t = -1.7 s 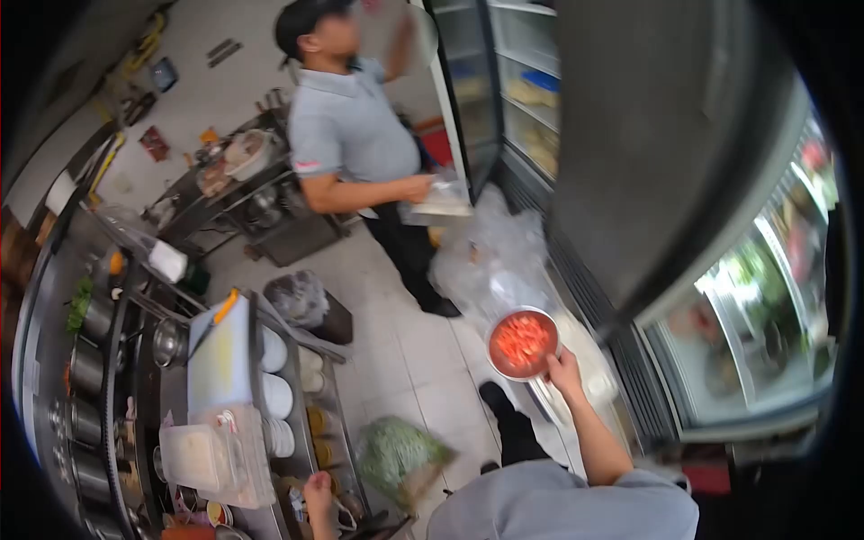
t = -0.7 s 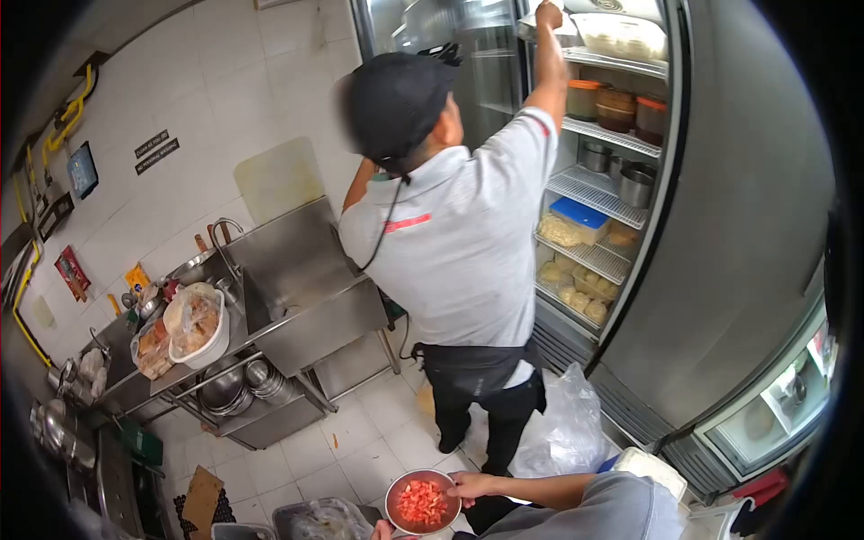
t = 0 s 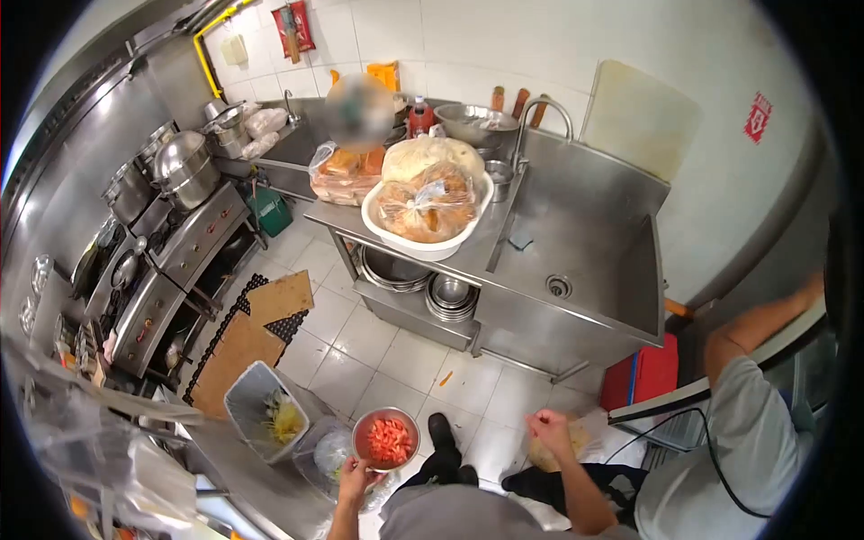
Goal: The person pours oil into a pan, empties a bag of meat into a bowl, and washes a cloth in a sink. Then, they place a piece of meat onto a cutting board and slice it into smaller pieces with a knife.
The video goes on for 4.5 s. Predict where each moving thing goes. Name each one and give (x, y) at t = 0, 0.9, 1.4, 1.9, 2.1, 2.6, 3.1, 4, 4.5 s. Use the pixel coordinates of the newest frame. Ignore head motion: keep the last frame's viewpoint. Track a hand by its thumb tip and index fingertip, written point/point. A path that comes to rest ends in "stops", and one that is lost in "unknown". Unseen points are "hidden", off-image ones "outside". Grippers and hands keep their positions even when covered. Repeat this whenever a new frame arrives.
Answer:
steel bowl of chopped tomatoes: (386, 439) (301, 384) (221, 352) (166, 323) (134, 363) (157, 485) hidden hidden hidden
left hand: (370, 462)/(366, 463) (303, 402)/(304, 404) unknown
right hand: (527, 421)/(529, 422) (566, 157)/(563, 160) unknown

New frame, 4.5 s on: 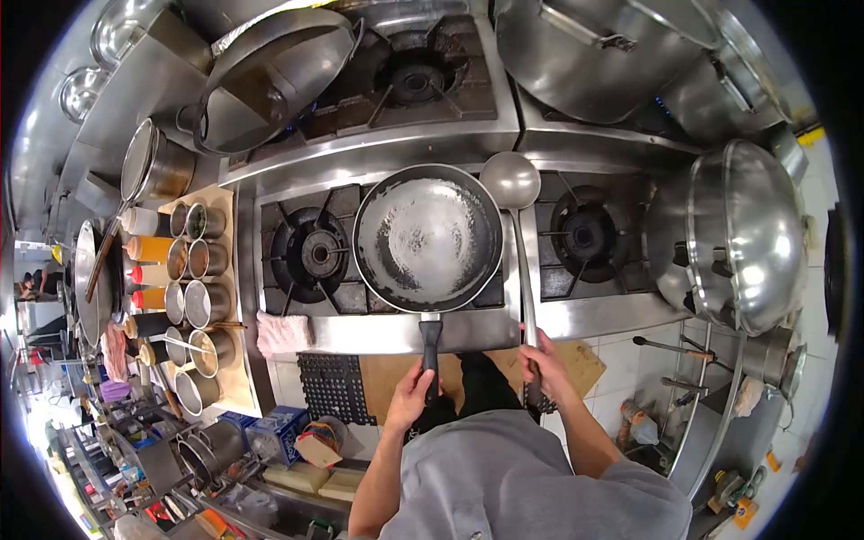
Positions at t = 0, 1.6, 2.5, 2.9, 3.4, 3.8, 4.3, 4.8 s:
long steel ladle: (520, 243) hidden (382, 125) (493, 283) (502, 262) (504, 277) (316, 116) (293, 99)

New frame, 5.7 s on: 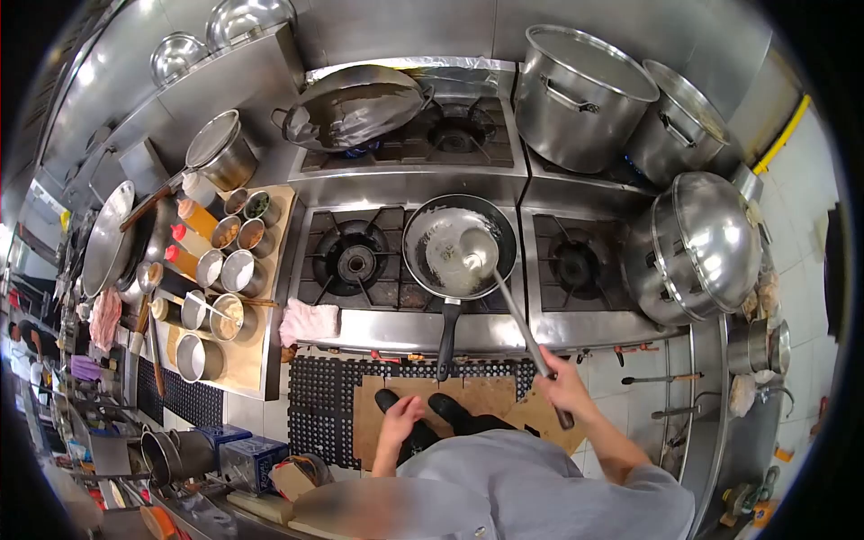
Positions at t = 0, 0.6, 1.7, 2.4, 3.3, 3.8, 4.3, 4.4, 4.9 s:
long steel ladle: (509, 300) (485, 284) (416, 293) (416, 293) (416, 293) (416, 293) hidden hidden hidden
left hand: (416, 399)/(420, 397) (446, 377)/(451, 378) (352, 511)/(356, 510) (351, 513)/(355, 512) (362, 519)/(365, 518) (367, 523)/(370, 522) (346, 536)/(347, 535) outside unknown
right hand: (538, 379)/(539, 344) (515, 363)/(516, 330) (398, 378)/(399, 376) (412, 351)/(415, 351) (413, 349)/(424, 352) (425, 413)/(427, 409) (379, 404)/(378, 402) (377, 409)/(379, 408) (296, 493)/(294, 490)

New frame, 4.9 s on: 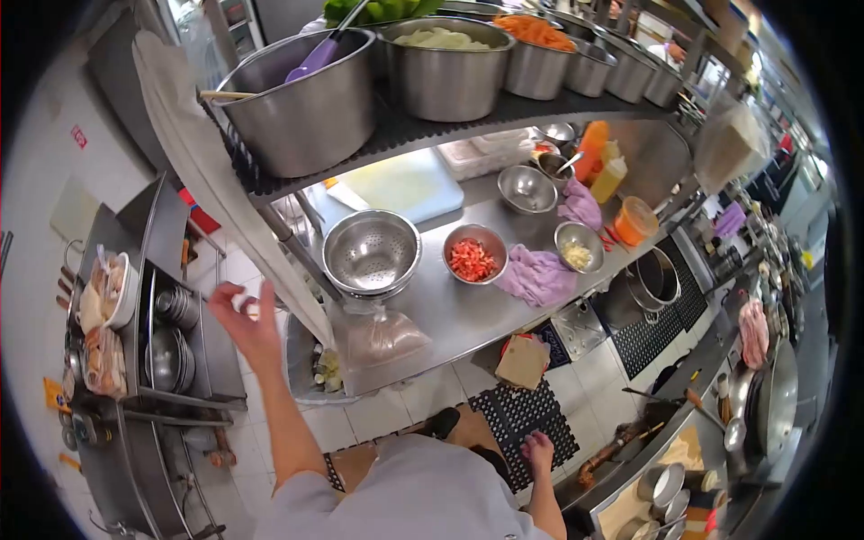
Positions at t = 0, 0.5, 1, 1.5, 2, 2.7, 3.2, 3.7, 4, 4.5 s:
clear plastic bag of meat: (382, 336) (382, 336) (378, 338) (390, 356) (381, 352) (391, 335) (378, 359) (382, 350) (387, 346) (399, 338)
left hand: (265, 285)/(235, 287) (286, 270)/(279, 265) (360, 319)/(354, 313) (380, 345)/(375, 342) (393, 365)/(363, 328) (384, 342)/(357, 320) (328, 347)/(306, 330) (370, 355)/(369, 350) (380, 353)/(375, 344) (382, 330)/(376, 323)
right hand: (529, 437)/(531, 432) (485, 349)/(485, 339) (396, 325)/(395, 314) (399, 360)/(396, 349) (393, 344)/(390, 341) (399, 345)/(392, 314) (395, 348)/(399, 338) (403, 346)/(405, 336) (402, 343)/(406, 336) (522, 214)/(528, 211)

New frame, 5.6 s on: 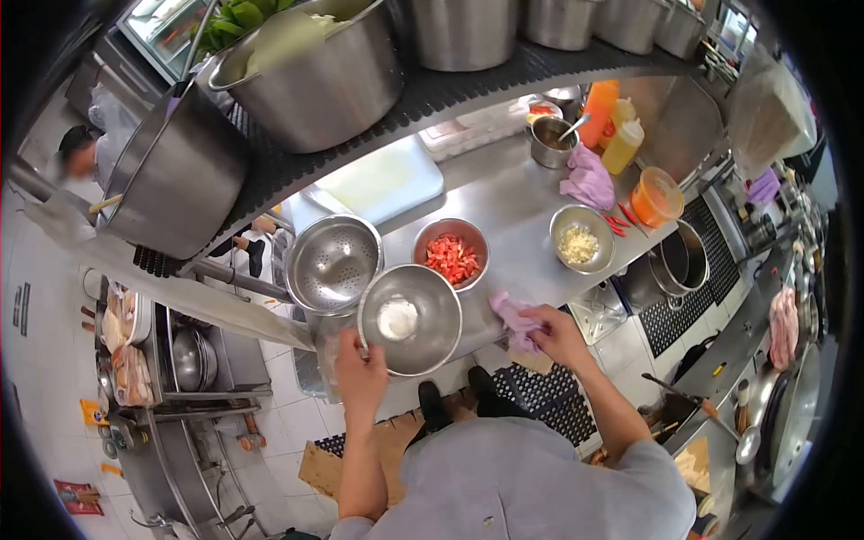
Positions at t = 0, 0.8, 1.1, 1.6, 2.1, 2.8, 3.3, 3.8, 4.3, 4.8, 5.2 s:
clear plastic bag of meat: (337, 354) (337, 354) (337, 354) (337, 354) (337, 354) (364, 349) (349, 363) (335, 363) (329, 372) (316, 383) (316, 369)
empty steel mixing bowl: (409, 320) (549, 328) (556, 328) (533, 338) (486, 330) (455, 316) stops
purple cloth: (517, 321) (534, 336) (542, 314) (513, 329) (467, 377) (526, 275) stops
left hand: (373, 344)/(366, 337) (528, 310)/(539, 286) (521, 313)/(524, 303) (508, 323)/(494, 323) (451, 325)/(452, 311) (343, 337)/(336, 332) (343, 361)/(337, 356) (337, 372)/(331, 365) (329, 396)/(320, 380) (296, 366)/(300, 357) (300, 354)/(280, 339)
right hand: (530, 339)/(524, 322) (536, 345)/(534, 323) (536, 339)/(553, 300) (517, 347)/(514, 332) (477, 374)/(468, 363) (428, 390)/(422, 380) (363, 353)/(364, 347) (352, 365)/(357, 361) (360, 370)/(360, 360) (354, 384)/(353, 373) (343, 346)/(340, 351)

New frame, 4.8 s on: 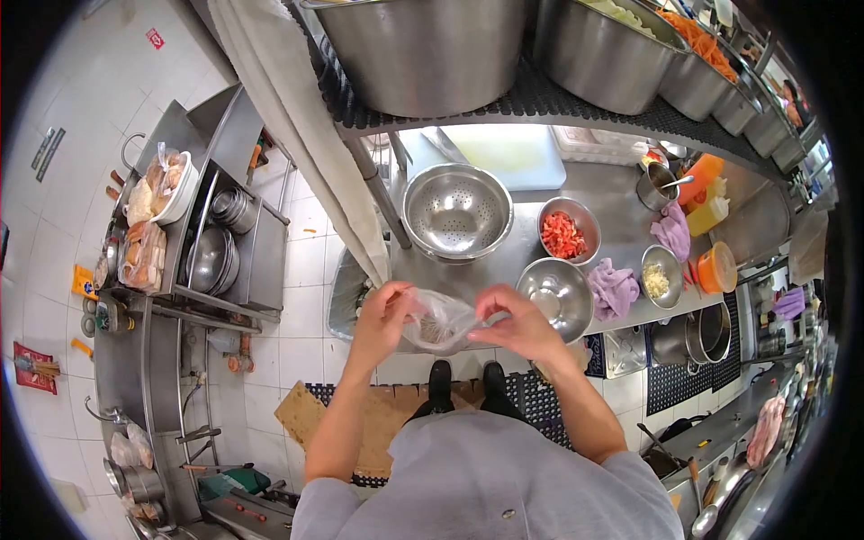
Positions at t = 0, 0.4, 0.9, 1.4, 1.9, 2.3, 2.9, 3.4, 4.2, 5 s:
clear plastic bag of meat: (437, 321) (438, 306) (442, 306) (443, 306) (447, 320) (447, 324) (452, 315) (440, 314) (443, 320) (435, 341)
left hand: (413, 297)/(417, 288) (416, 285)/(402, 262) (414, 279)/(418, 277) (417, 305)/(416, 279) (440, 310)/(433, 308) (420, 314)/(413, 307) (436, 325)/(438, 311) (425, 321)/(431, 303) (432, 333)/(424, 300) (405, 327)/(412, 310)
right hand: (475, 333)/(480, 322) (472, 291)/(460, 296) (484, 306)/(474, 307) (497, 291)/(486, 287) (463, 316)/(477, 283) (482, 316)/(480, 305) (481, 304)/(489, 282) (449, 324)/(452, 315) (441, 317)/(443, 304) (423, 338)/(414, 332)

